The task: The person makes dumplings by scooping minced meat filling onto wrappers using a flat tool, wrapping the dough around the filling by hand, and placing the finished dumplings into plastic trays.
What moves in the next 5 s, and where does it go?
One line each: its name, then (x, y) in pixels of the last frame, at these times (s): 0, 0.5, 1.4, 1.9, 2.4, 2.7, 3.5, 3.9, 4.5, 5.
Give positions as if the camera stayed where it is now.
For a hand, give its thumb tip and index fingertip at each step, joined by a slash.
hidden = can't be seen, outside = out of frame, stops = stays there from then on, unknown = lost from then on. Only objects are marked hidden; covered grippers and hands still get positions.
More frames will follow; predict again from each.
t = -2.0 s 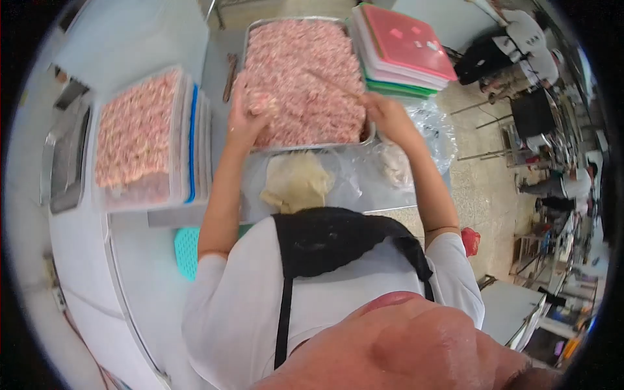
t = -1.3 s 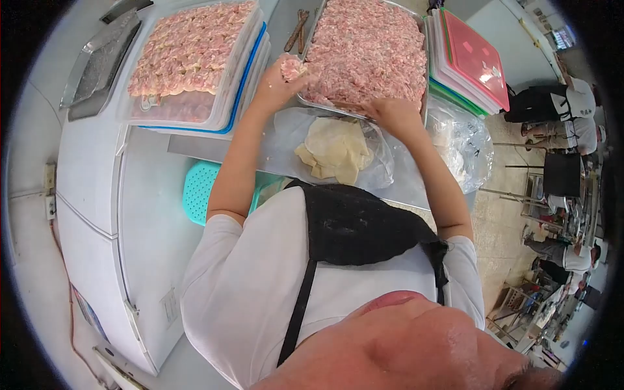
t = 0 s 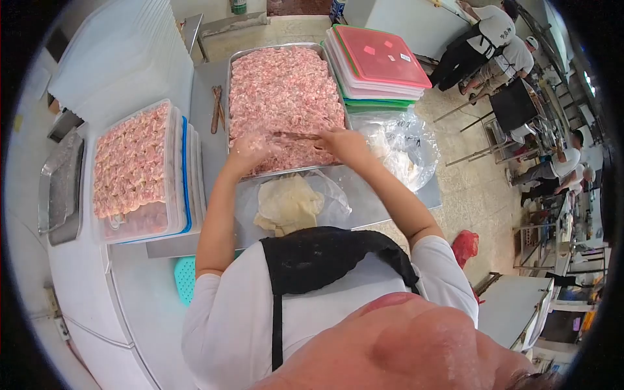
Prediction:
flat metal spreading knife: (303, 136) (303, 147) (296, 145) (315, 127) (314, 140) (311, 141) (375, 72) (407, 8) (286, 142) (283, 139)
meat dumpling in wrapper: (253, 144) (268, 149) (263, 146) (264, 143) (262, 143) (266, 143) (250, 149) (245, 154) (246, 150) (252, 153)
left hand: (273, 151)/(266, 131) (277, 155)/(270, 136) (279, 153)/(272, 142) (278, 152)/(271, 129) (274, 150)/(267, 134) (280, 151)/(277, 135) (263, 156)/(259, 131) (262, 157)/(253, 129) (263, 154)/(255, 138) (267, 160)/(256, 143)
right hand: (321, 142)/(320, 135) (326, 153)/(321, 146) (325, 152)/(322, 144) (342, 144)/(336, 135) (336, 144)/(333, 138) (338, 151)/(331, 142) (377, 60)/(374, 71) outside (320, 147)/(316, 136) (319, 143)/(313, 134)

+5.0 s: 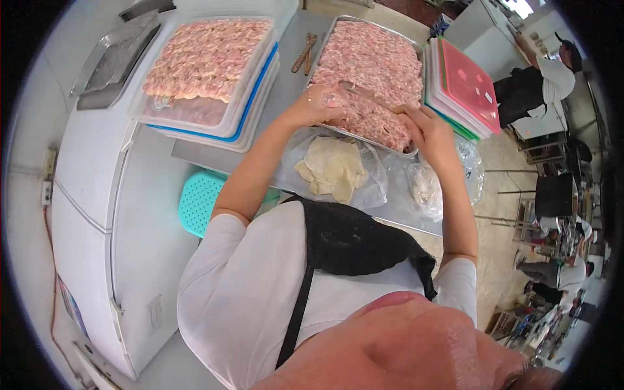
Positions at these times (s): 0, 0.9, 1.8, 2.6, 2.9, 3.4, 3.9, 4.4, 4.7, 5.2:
flat metal spreading knife: (374, 99) (403, 109) (400, 109) stops
meat dumpling in wrapper: (332, 100) (162, 95) (220, 101) (222, 95) (220, 98) (219, 100) (221, 106) hidden hidden hidden
left hand: (345, 113)/(340, 95) (169, 103)/(154, 87) (221, 113)/(212, 95) (221, 113)/(211, 95) (223, 110)/(210, 99) (218, 109)/(213, 79) (218, 98)/(210, 87) (210, 101)/(208, 74) (209, 97)/(207, 75) (209, 95)/(202, 73)
right hand: (405, 119)/(402, 110) (407, 125)/(398, 126) stops

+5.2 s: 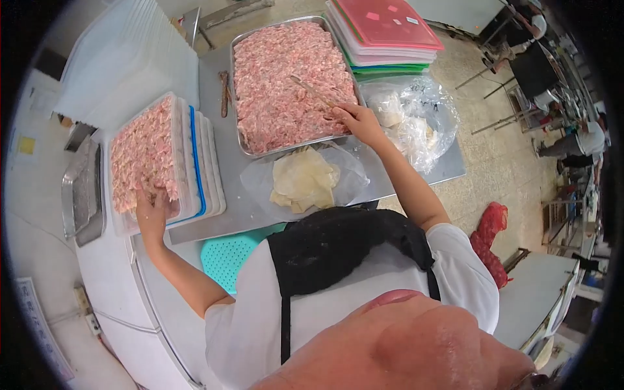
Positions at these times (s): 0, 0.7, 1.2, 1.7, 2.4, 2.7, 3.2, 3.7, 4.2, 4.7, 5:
flat metal spreading knife: (320, 97) (324, 96) (325, 94) (325, 94) (324, 93) (323, 95) (321, 99) (321, 97) (320, 98) (322, 98) (295, 160)
dumpling wrapper with meat filling: hidden hidden hidden hidden hidden hidden hidden (308, 167) (299, 171) (295, 173) (260, 168)
left hand: (160, 192)/(145, 177) (113, 226)/(111, 225) (100, 230)/(112, 221) (97, 224)/(112, 221) (109, 210)/(114, 195) (111, 217)/(117, 200) (175, 191)/(153, 186) (305, 180)/(305, 168) (298, 181)/(291, 166) (300, 180)/(296, 167) (260, 171)/(257, 163)
right hand: (337, 110)/(333, 109) (338, 109)/(335, 107) (338, 109)/(335, 108) (337, 109)/(335, 109) (338, 110)/(335, 110) (339, 111)/(337, 111) (334, 115)/(332, 111) (336, 117)/(334, 111) (332, 116)/(329, 114) (334, 117)/(332, 113) (313, 171)/(311, 156)

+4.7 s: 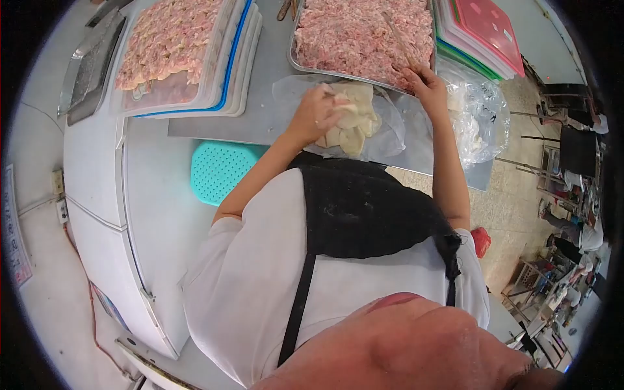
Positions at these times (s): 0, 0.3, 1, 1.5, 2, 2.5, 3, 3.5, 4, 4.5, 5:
flat metal spreading knife: (402, 47) (345, 91) (352, 90) (376, 66) (359, 72) (338, 68) (348, 43) (375, 40) (416, 48) (389, 53) (404, 61)
dumpling wrapper with meat filling: (340, 104) (305, 83) (309, 114) (308, 77) (290, 78) (279, 92) (331, 35) (334, 28) (365, 33) (340, 44) (373, 48)
left hand: (342, 114)/(345, 99) (304, 86)/(304, 76) (308, 118)/(310, 106) (295, 75)/(300, 63) (278, 74)/(284, 68) (279, 90)/(283, 88) (286, 10)/(327, 10) outside/(331, 2) (381, 50)/(380, 0) (365, 54)/(355, 45) (392, 69)/(384, 43)
right hand: (407, 70)/(404, 66) (360, 112)/(364, 96) (367, 111)/(369, 95) (399, 70)/(410, 71) (376, 69)/(385, 74) (345, 70)/(355, 69) (365, 66)/(363, 57) (408, 70)/(405, 53) (446, 79)/(433, 65) (419, 73)/(413, 56) (436, 86)/(425, 71)

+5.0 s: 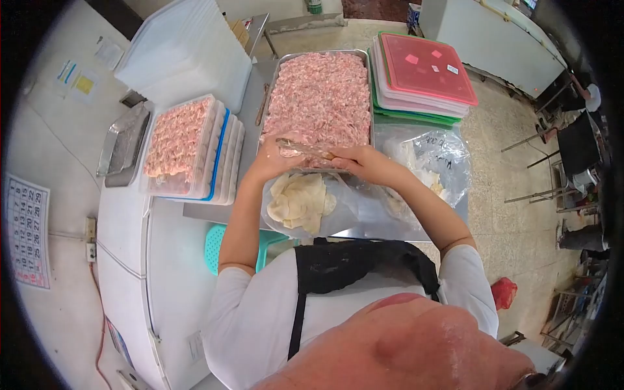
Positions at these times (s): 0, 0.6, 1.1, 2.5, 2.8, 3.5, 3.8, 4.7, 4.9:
flat metal spreading knife: (309, 150) (345, 134) (253, 174) (335, 172) (354, 167) (385, 170) (398, 171) (391, 171) (382, 168)
dumpling wrapper with meat filling: (288, 147) (284, 151) (233, 169) (180, 179) (182, 179) hidden hidden hidden hidden
left hand: (303, 159)/(299, 140) (298, 161)/(290, 129) (246, 178)/(238, 161) (179, 189)/(177, 161) (181, 184)/(178, 160) (181, 177)/(173, 158) (186, 160)/(176, 140) (159, 163)/(136, 153) (142, 194)/(124, 185)
right hand: (340, 161)/(332, 151) (367, 152)/(365, 144) (280, 182)/(278, 171) (336, 194)/(336, 185) (361, 185)/(357, 176) (397, 186)/(391, 178) (410, 189)/(404, 180) (403, 188)/(398, 181) (394, 185)/(390, 178)

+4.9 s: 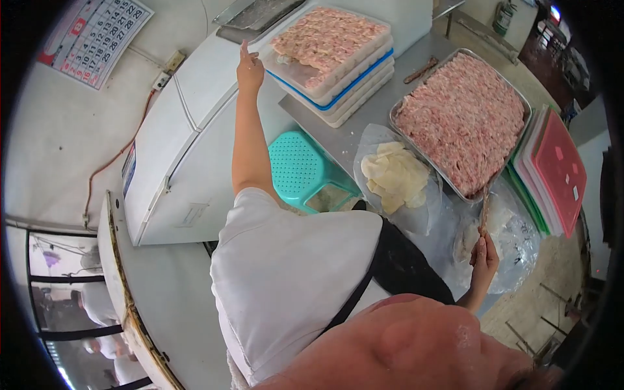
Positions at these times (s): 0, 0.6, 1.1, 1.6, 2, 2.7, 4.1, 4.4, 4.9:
flat metal spreading knife: (484, 216) (459, 171) (451, 165) (464, 181) (470, 190) (469, 184) hidden hidden hidden
pale round dough wrapper: hidden hidden hidden hidden hidden hidden (405, 174) (409, 161) (406, 163)
left hand: (258, 59)/(245, 40) (283, 51)/(269, 30) (286, 53)/(277, 31) (291, 54)/(285, 32) (291, 60)/(290, 40) (302, 61)/(303, 46) (409, 162)/(414, 162) (413, 152)/(421, 150) (414, 151)/(421, 156)
right hand: (481, 238)/(481, 229) (458, 195)/(459, 186) (449, 187)/(452, 181) (462, 208)/(464, 198) (467, 218)/(468, 207) (467, 209)/(468, 199) (449, 176)/(453, 180) (452, 179)/(454, 182) (452, 169)/(457, 173)

